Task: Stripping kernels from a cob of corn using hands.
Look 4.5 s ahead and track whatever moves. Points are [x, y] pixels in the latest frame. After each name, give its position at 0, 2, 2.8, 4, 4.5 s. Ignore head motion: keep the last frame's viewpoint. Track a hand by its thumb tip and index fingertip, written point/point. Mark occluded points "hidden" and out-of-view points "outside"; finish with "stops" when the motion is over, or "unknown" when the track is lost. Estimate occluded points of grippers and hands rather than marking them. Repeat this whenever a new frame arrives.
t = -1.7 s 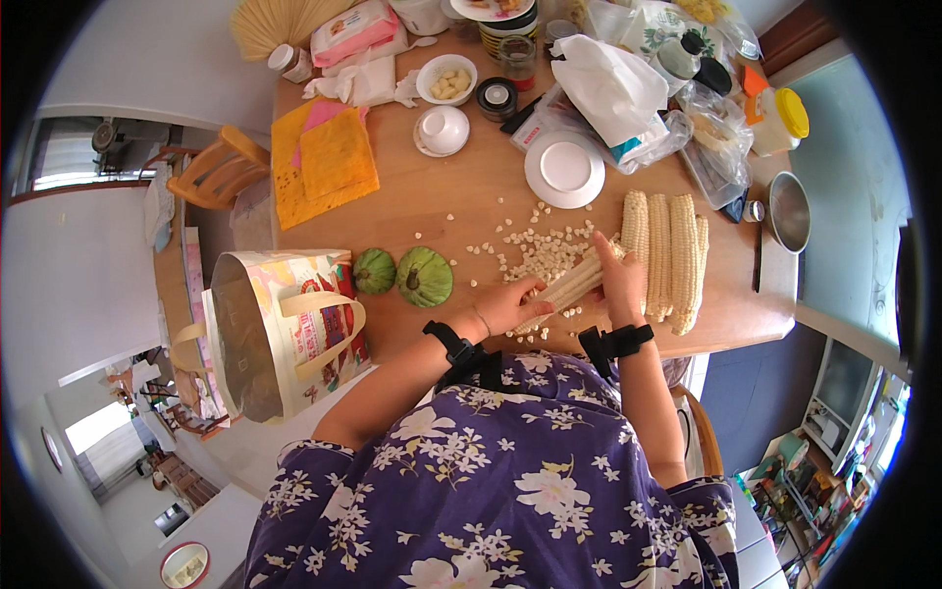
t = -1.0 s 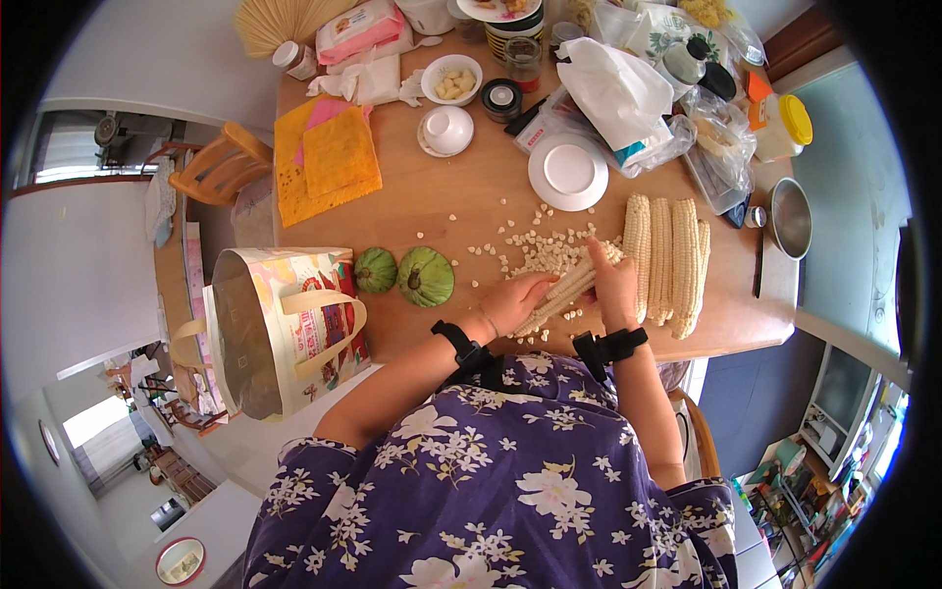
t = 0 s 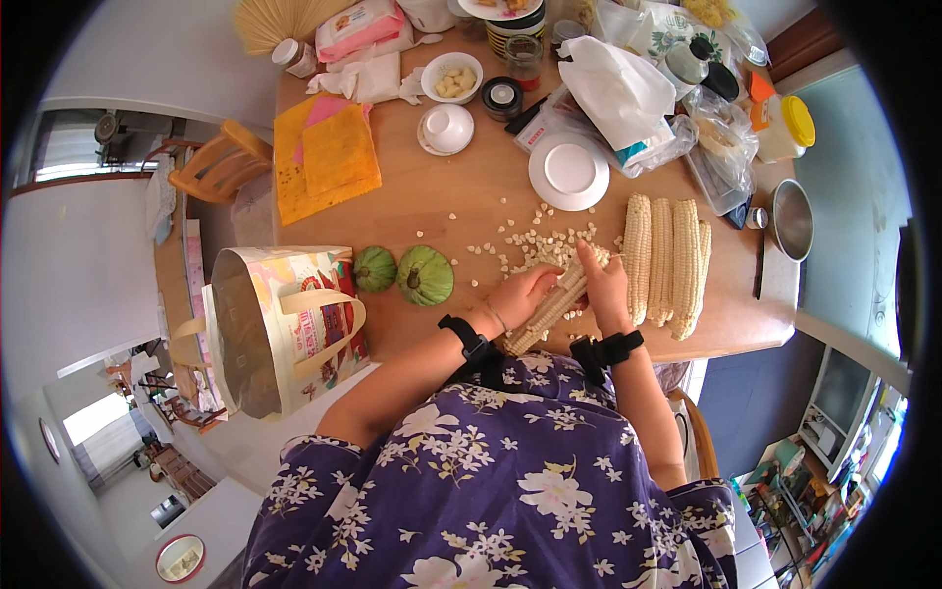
left hand: [558, 282]/[559, 276] [557, 280]/[554, 278] [565, 286]/[561, 274] [564, 279]/[550, 265] [545, 271]/[536, 259]
right hand: [578, 245]/[592, 268] [569, 260]/[580, 252] [573, 265]/[577, 256] [566, 246]/[569, 262] [551, 267]/[559, 243]

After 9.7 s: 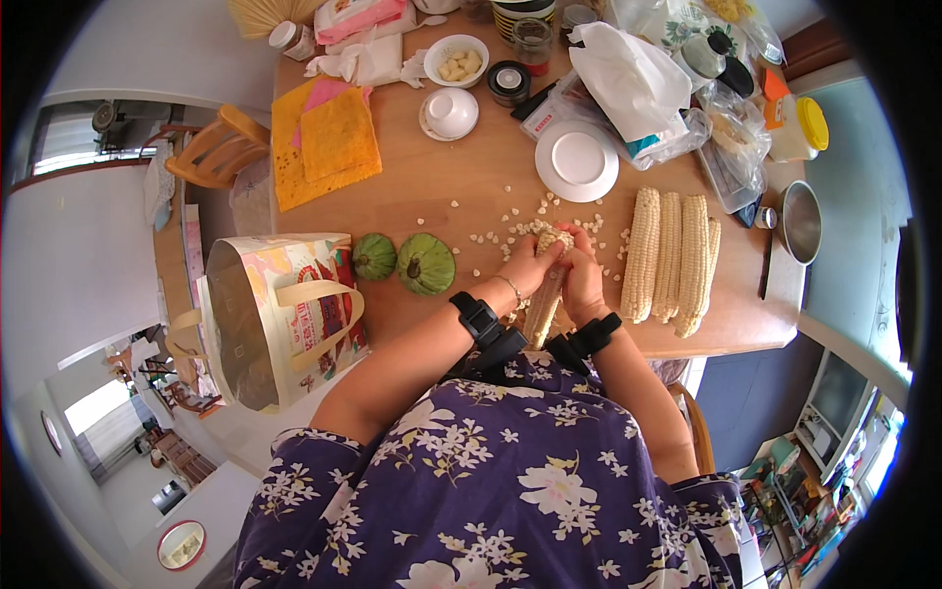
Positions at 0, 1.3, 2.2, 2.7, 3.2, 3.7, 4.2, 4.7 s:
left hand: [562, 242]/[554, 245] [558, 234]/[562, 241] [561, 253]/[558, 239] [550, 247]/[552, 246] [560, 261]/[553, 244] [550, 251]/[555, 245] [568, 253]/[551, 239] [571, 257]/[563, 238]
right hand: [567, 259]/[559, 232] [567, 243]/[561, 228] [570, 242]/[560, 228] [560, 238]/[557, 231] [558, 237]/[556, 228] [575, 240]/[563, 224] [573, 241]/[571, 231] [588, 236]/[575, 223]

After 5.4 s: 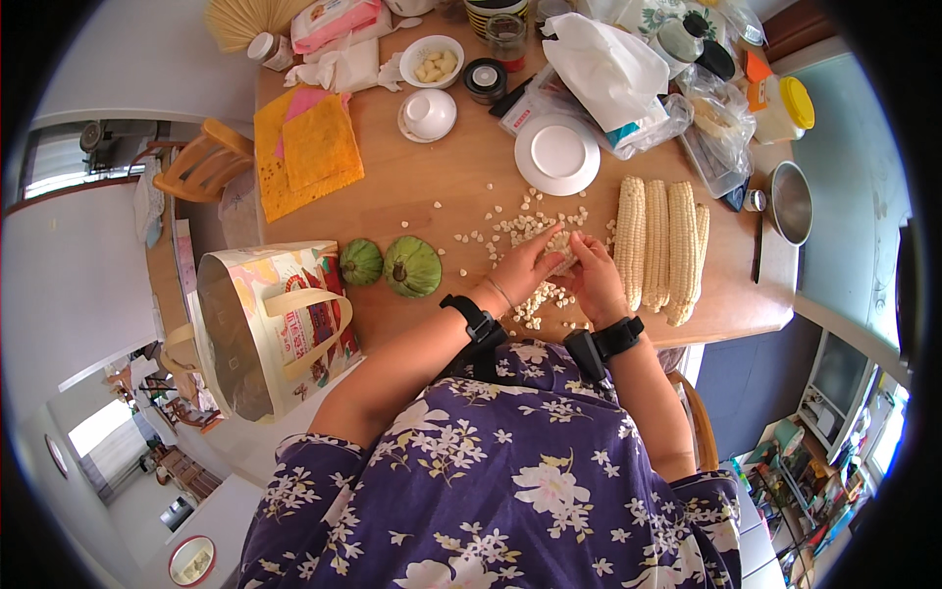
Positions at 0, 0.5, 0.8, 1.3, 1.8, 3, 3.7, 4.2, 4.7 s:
left hand: [562, 256]/[559, 226] [553, 255]/[558, 232] [546, 249]/[545, 237] [563, 248]/[566, 237] [544, 240]/[553, 241] [542, 237]/[545, 244] [538, 236]/[545, 244] [543, 239]/[553, 241] [556, 253]/[549, 252]
right hand: [576, 236]/[570, 237] [573, 240]/[566, 245] [572, 241]/[569, 246] [573, 239]/[567, 248] [562, 244]/[563, 255] [554, 246]/[562, 254] [555, 246]/[558, 248] stops

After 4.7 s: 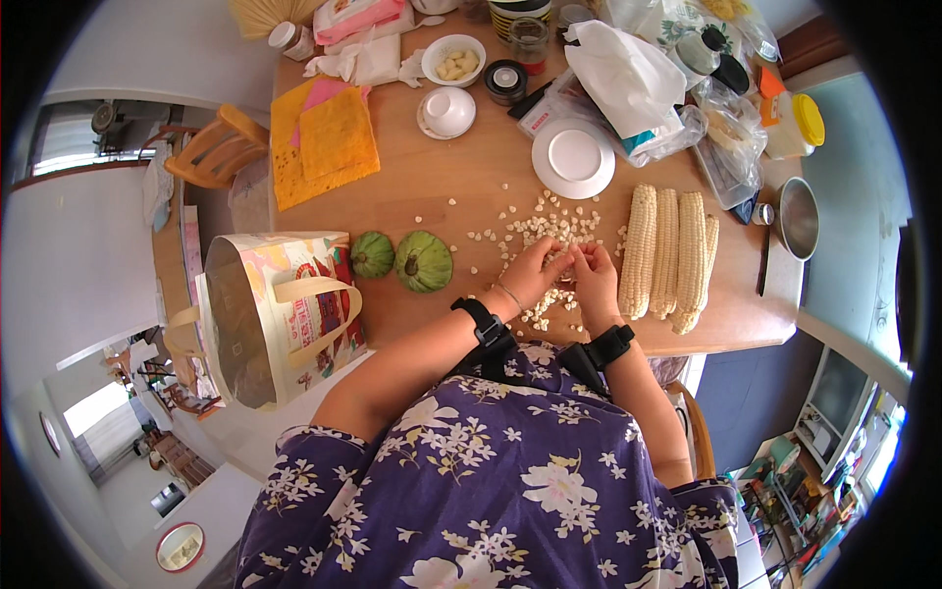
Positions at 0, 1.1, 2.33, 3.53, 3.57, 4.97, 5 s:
partly shelled white corn cob: [548, 287] [549, 281] [558, 287] [552, 288] [553, 289] [565, 278] [565, 277]
left hand: [568, 255]/[561, 254] [565, 260]/[563, 258] [565, 256]/[558, 263] [557, 247]/[556, 251] [558, 249]/[557, 249] [574, 273]/[566, 275] [573, 274]/[566, 274]
right hand: [573, 247]/[571, 251] [578, 245]/[575, 246] [580, 244]/[579, 257] [587, 242]/[584, 253] [589, 242]/[586, 252] [603, 245]/[600, 252] [602, 243]/[600, 250]

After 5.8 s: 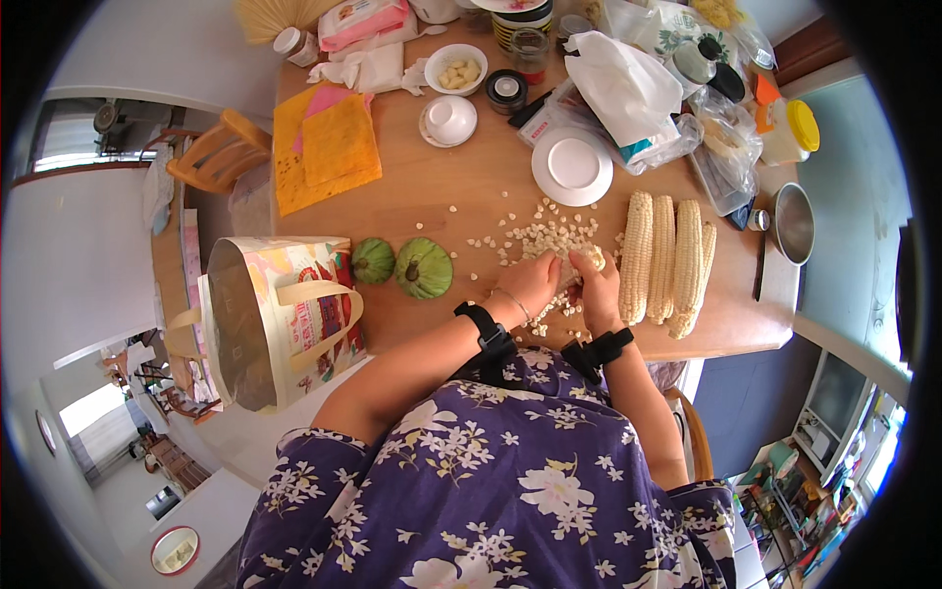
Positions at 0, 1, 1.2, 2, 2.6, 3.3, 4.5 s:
partly shelled white corn cob: [558, 286] [556, 286] [563, 286] [564, 284] [569, 281] [559, 275] [573, 267]
left hand: [560, 263]/[550, 268] [561, 260]/[563, 264] [557, 261]/[564, 259] [551, 264]/[555, 269] [548, 273]/[555, 284] [554, 257]/[547, 266] [545, 286]/[540, 269]
right hand: [576, 253]/[582, 254] [589, 250]/[588, 253] [593, 248]/[594, 252] [599, 246]/[600, 248] [604, 244]/[603, 251] [583, 241]/[591, 249] [610, 232]/[614, 244]

